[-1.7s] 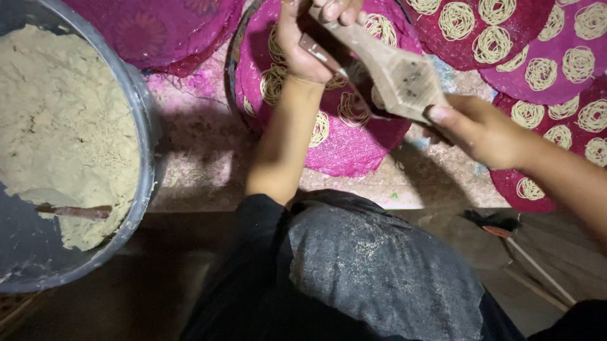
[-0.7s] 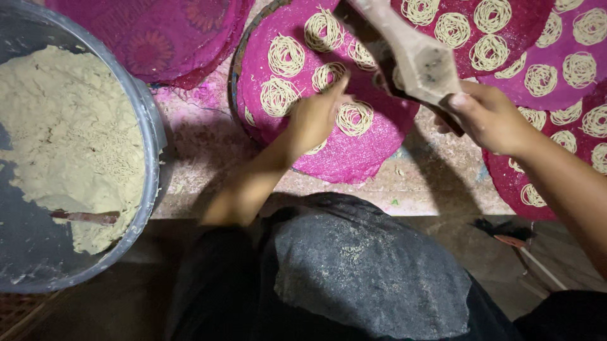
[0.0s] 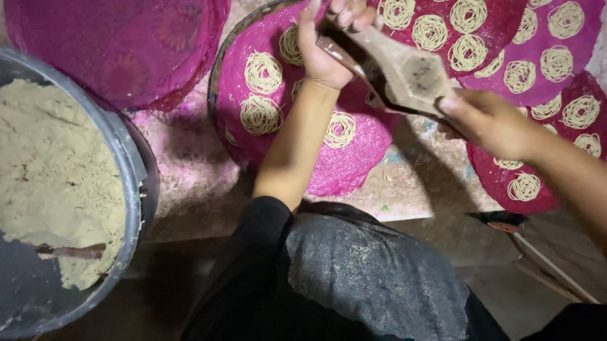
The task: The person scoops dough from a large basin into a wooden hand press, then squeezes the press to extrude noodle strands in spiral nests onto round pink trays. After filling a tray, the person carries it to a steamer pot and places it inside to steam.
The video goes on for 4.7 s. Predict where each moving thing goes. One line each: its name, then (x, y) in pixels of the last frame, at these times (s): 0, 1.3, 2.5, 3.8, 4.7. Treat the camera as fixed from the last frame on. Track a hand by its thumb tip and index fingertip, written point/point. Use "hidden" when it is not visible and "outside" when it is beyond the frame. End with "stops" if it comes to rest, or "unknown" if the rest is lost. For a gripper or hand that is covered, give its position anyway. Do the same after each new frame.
wooden hand press: (394, 74) (420, 46) (352, 144) (354, 128) (423, 162)
left hand: (313, 2)/(333, 17) (363, 72)/(375, 57) (246, 89)/(276, 105) (314, 100)/(340, 116) (260, 178)/(263, 160)
right hand: (447, 104)/(442, 114) (458, 86)/(451, 91) (402, 154)/(401, 161) (401, 148)/(406, 147) (433, 189)/(457, 180)

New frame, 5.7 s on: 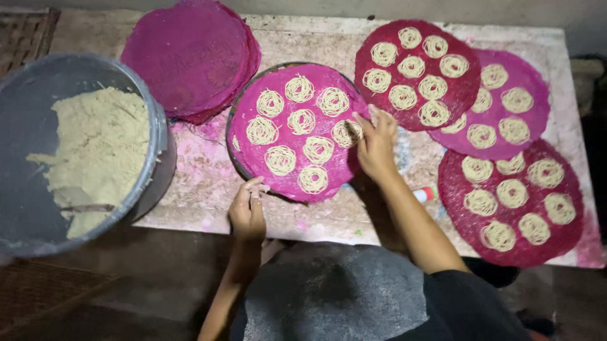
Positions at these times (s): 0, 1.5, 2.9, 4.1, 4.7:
left hand: (253, 194)/(259, 179) (457, 257)/(461, 245) (600, 268)/(596, 254) (547, 170)/(545, 162) outside
right hand: (366, 138)/(358, 116) outside outside outside outside

